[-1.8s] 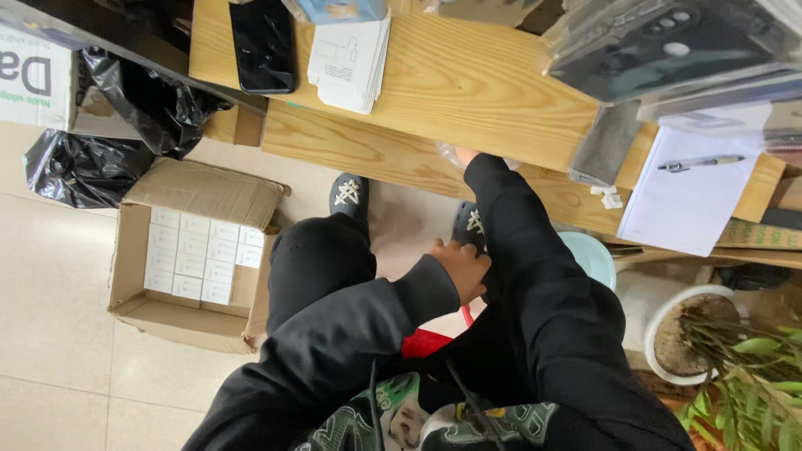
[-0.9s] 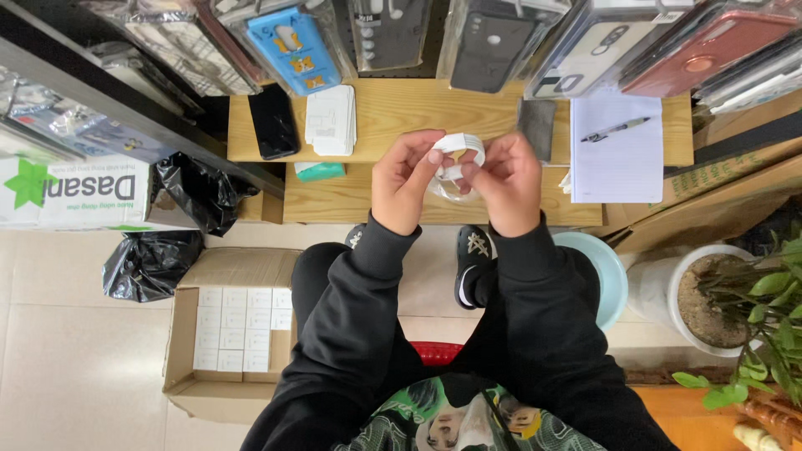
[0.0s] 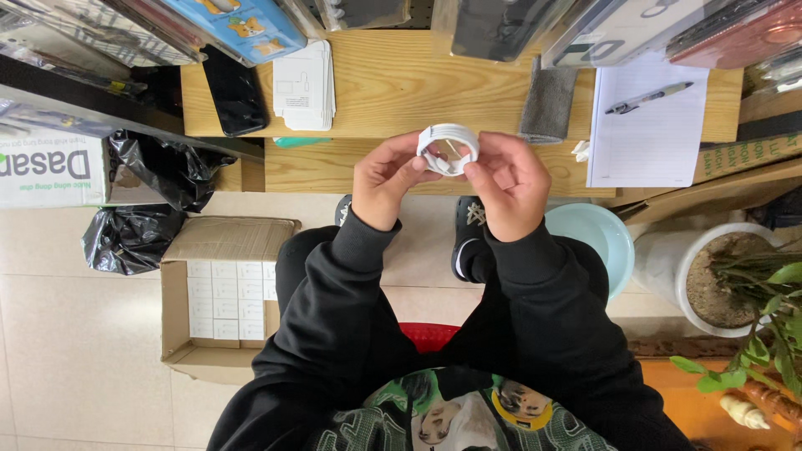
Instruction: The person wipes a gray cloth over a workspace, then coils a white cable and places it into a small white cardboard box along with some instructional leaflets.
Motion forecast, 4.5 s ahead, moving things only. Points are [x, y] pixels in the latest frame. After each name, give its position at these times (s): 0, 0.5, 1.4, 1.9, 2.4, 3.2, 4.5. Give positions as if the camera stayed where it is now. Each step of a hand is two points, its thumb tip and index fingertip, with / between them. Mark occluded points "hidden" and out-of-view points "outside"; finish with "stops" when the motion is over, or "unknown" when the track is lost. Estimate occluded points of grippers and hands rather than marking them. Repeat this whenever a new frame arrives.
coiled white cable: [447, 149] [450, 147] [457, 159] [465, 166] [421, 174] [456, 152] [455, 159]
left hand: [425, 159]/[428, 136] [447, 172]/[437, 151] [446, 191]/[438, 172] [443, 177]/[440, 150] [429, 163]/[432, 146] [452, 175]/[457, 158] [450, 192]/[449, 175]
right hand: [465, 163]/[475, 141] [445, 172]/[446, 168] [446, 184]/[448, 175] [445, 169]/[451, 165] [443, 182]/[437, 174] [442, 174]/[449, 172] [449, 175]/[457, 169]

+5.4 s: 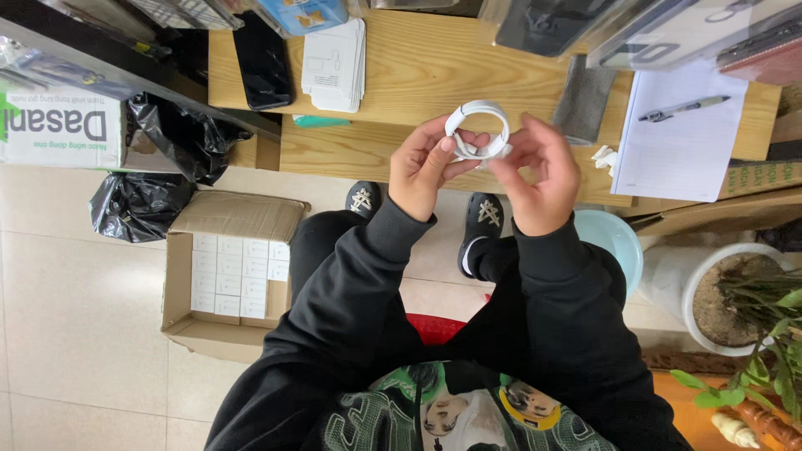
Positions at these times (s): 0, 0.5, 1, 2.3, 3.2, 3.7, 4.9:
coiled white cable: [477, 130] [481, 150] [476, 135] [493, 120] [451, 110] stops
small white cardboard box: [332, 65] [332, 65] [332, 65] [336, 50] [334, 53] [338, 55] [452, 158]
left hand: [451, 140]/[460, 118] [463, 156]/[462, 124] [467, 150]/[458, 127] [366, 77]/[312, 55] [359, 85]/[310, 53] [362, 89]/[315, 59] [453, 208]/[457, 149]
right hand: [490, 155]/[517, 121] [470, 170]/[492, 159] [473, 160]/[492, 129] [498, 130]/[512, 102] [468, 117]/[476, 108] [461, 131]/[460, 125] [446, 177]/[463, 131]

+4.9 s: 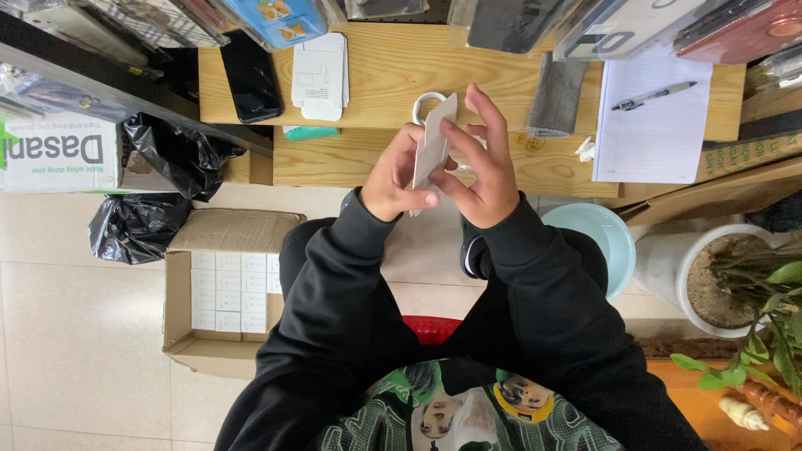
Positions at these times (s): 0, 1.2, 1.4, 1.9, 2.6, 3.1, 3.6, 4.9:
small white cardboard box: [432, 150] [431, 160] [431, 159] [439, 182] [446, 154] [442, 144] [440, 120] [450, 145]
left hand: [439, 201]/[439, 145] [448, 204]/[437, 127] [443, 197]/[437, 126] [443, 237]/[459, 160] [445, 193]/[445, 178] [425, 145]/[438, 139] [430, 142]/[429, 131] [430, 149]/[428, 139]
right hand: [429, 171]/[442, 126] [432, 201]/[443, 182] [434, 194]/[446, 182] [434, 205]/[445, 181] [444, 180]/[454, 157] [458, 145]/[452, 142] [463, 129]/[459, 132] [452, 146]/[452, 139]

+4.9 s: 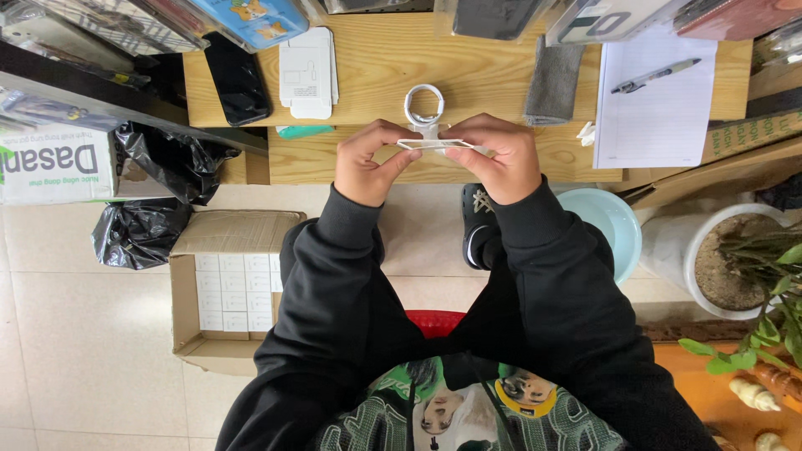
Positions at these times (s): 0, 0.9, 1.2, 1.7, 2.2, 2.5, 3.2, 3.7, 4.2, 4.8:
small white cardboard box: [439, 145] [436, 119] [440, 152] [434, 150] [436, 174] [435, 155] [432, 172] [427, 186] [431, 160] [438, 178]
left hand: [421, 148]/[418, 138] [419, 148]/[411, 123] [418, 153]/[419, 144] [426, 159]/[425, 145] [428, 201]/[414, 190] [431, 179]/[415, 162] [427, 188]/[420, 170] [430, 191]/[410, 180] [432, 185]/[416, 166] [419, 185]/[419, 174]
right hand: [442, 145]/[442, 138] [446, 141]/[449, 135] [444, 143]/[448, 133] [449, 151]/[445, 141] [448, 185]/[451, 188] [447, 168]/[455, 168] [443, 182]/[451, 166] [455, 178]/[460, 186] [447, 172]/[454, 176] [442, 183]/[451, 163]

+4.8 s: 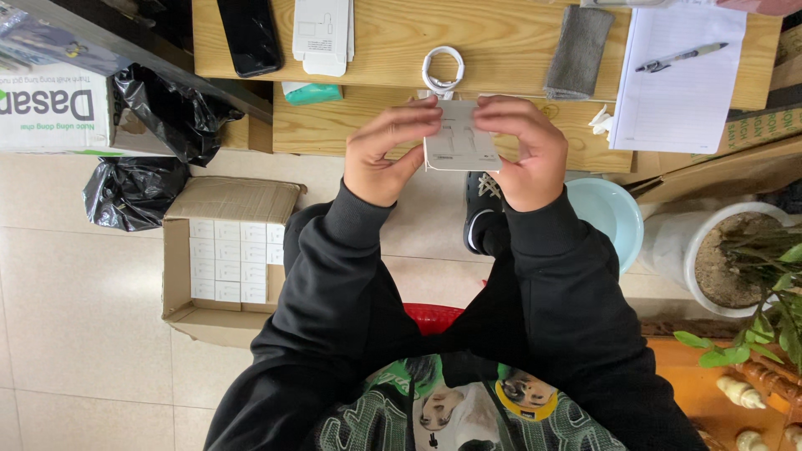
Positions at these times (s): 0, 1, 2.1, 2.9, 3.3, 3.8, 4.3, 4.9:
small white cardboard box: [460, 137] [449, 163] [448, 197] [449, 211] [455, 169] [448, 177] [450, 182] [446, 163]
left hand: [438, 144]/[441, 129] [443, 166]/[440, 137] [453, 173]/[429, 169] [459, 190]/[432, 186] [456, 168]/[440, 162] [437, 146]/[439, 139] [444, 142]/[440, 140] [448, 142]/[440, 131]
right hand: [463, 143]/[475, 122] [460, 167]/[472, 140] [461, 180]/[474, 174] [456, 193]/[479, 194] [472, 142]/[481, 97] [463, 148]/[464, 134] [462, 145]/[459, 141] [457, 143]/[458, 132]

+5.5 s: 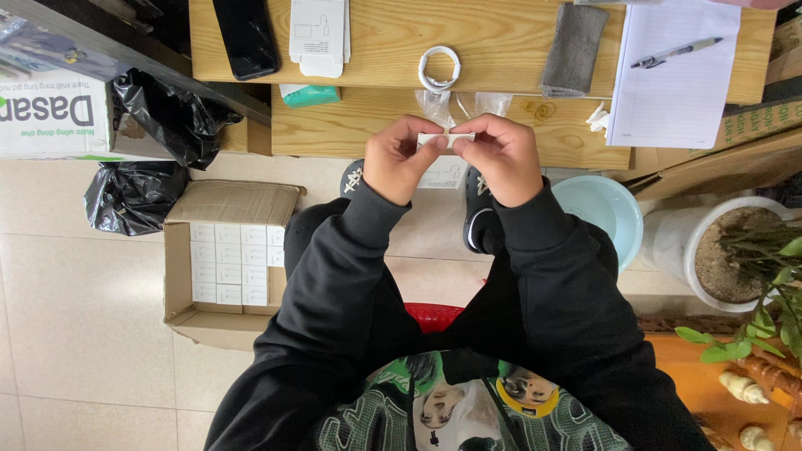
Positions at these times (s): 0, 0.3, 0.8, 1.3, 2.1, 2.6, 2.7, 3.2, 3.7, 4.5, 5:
small white cardboard box: [444, 160] [444, 160] [441, 162] [443, 160] [441, 170] [441, 175] [440, 176] [439, 175] [443, 172] [438, 169] [447, 177]
left hand: [443, 139]/[439, 132] [444, 141]/[440, 134] [455, 146]/[438, 112] [455, 149]/[438, 118] [440, 151]/[413, 144] [436, 146]/[418, 147] [438, 144]/[419, 147] [442, 141]/[431, 142] [444, 148]/[432, 135] [438, 153]/[426, 131] [437, 157]/[436, 138]
right hand: [454, 143]/[455, 132] [452, 144]/[453, 133] [446, 145]/[452, 115] [449, 147]/[461, 111] [461, 149]/[482, 128] [458, 152]/[470, 143] [454, 151]/[464, 142] [452, 147]/[453, 139] [462, 145]/[470, 136] [453, 160]/[461, 130] [463, 153]/[468, 136]

